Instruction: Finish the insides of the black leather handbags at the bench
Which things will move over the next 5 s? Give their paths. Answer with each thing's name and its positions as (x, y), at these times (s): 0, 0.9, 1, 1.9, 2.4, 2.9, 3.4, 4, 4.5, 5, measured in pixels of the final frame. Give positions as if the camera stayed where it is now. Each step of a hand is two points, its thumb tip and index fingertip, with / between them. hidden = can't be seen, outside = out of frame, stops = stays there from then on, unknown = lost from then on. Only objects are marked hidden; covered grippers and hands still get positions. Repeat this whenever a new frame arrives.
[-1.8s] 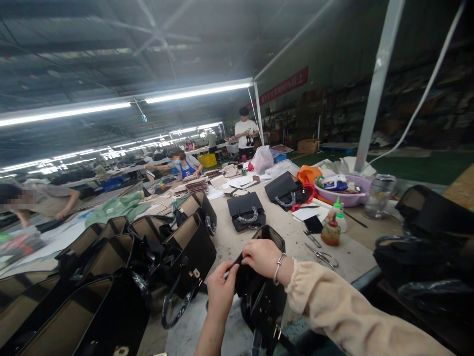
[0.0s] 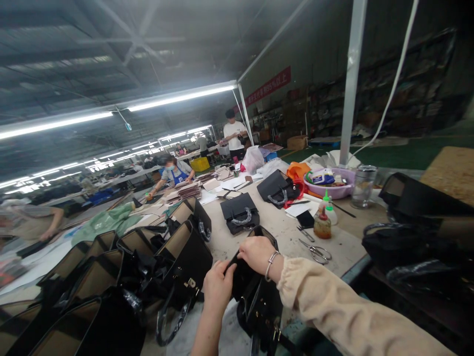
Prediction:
black leather handbag: (257, 287) (257, 290) (253, 295) (254, 296) (256, 294) (256, 292) stops
left hand: (232, 265)/(234, 263) (229, 268)/(230, 274) (227, 274)/(226, 283) (228, 276)/(229, 285) (231, 278)/(227, 285) (236, 261)/(232, 269) (237, 262)/(234, 272) (242, 253)/(241, 256) stops
right hand: (239, 255)/(245, 254) (247, 256)/(250, 255) (244, 259)/(249, 259) (243, 258)/(246, 248) (243, 256)/(245, 253) (249, 250)/(245, 240) (250, 248)/(248, 243) (251, 247)/(249, 241) (255, 242)/(252, 235) (255, 244)/(254, 239)

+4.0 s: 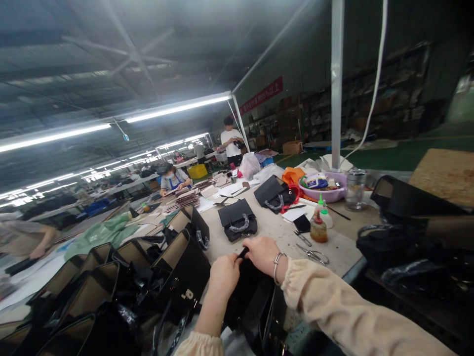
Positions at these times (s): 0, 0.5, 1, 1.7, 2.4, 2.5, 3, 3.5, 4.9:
left hand: (240, 261)/(238, 264) (240, 260)/(238, 268) (239, 260)/(239, 268) (240, 260)/(240, 271) (242, 262)/(239, 274) (242, 262)/(239, 274) (242, 263)/(240, 272) (244, 250)/(243, 257) (249, 251)/(247, 249)
right hand: (248, 254)/(246, 248) (252, 249)/(248, 242) (251, 251)/(251, 246) (252, 250)/(254, 251) (252, 247)/(255, 249) (252, 247)/(255, 248) (251, 248)/(252, 249) (269, 248)/(264, 239) (322, 294)/(315, 287)

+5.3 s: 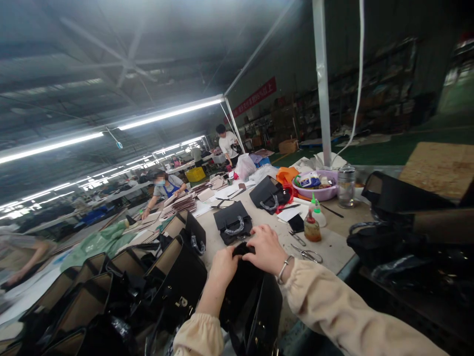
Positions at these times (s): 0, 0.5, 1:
right hand: (243, 256)/(249, 250) (242, 250)/(243, 251) (242, 246)/(246, 247)

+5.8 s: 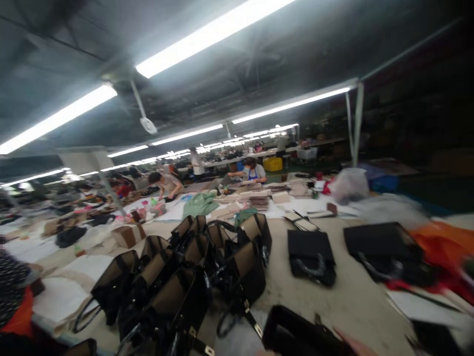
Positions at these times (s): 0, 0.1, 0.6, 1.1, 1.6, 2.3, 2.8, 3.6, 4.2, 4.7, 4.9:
black leather handbag: hidden (300, 340) (307, 337) (308, 345) (307, 340) (307, 338) (306, 337) stops

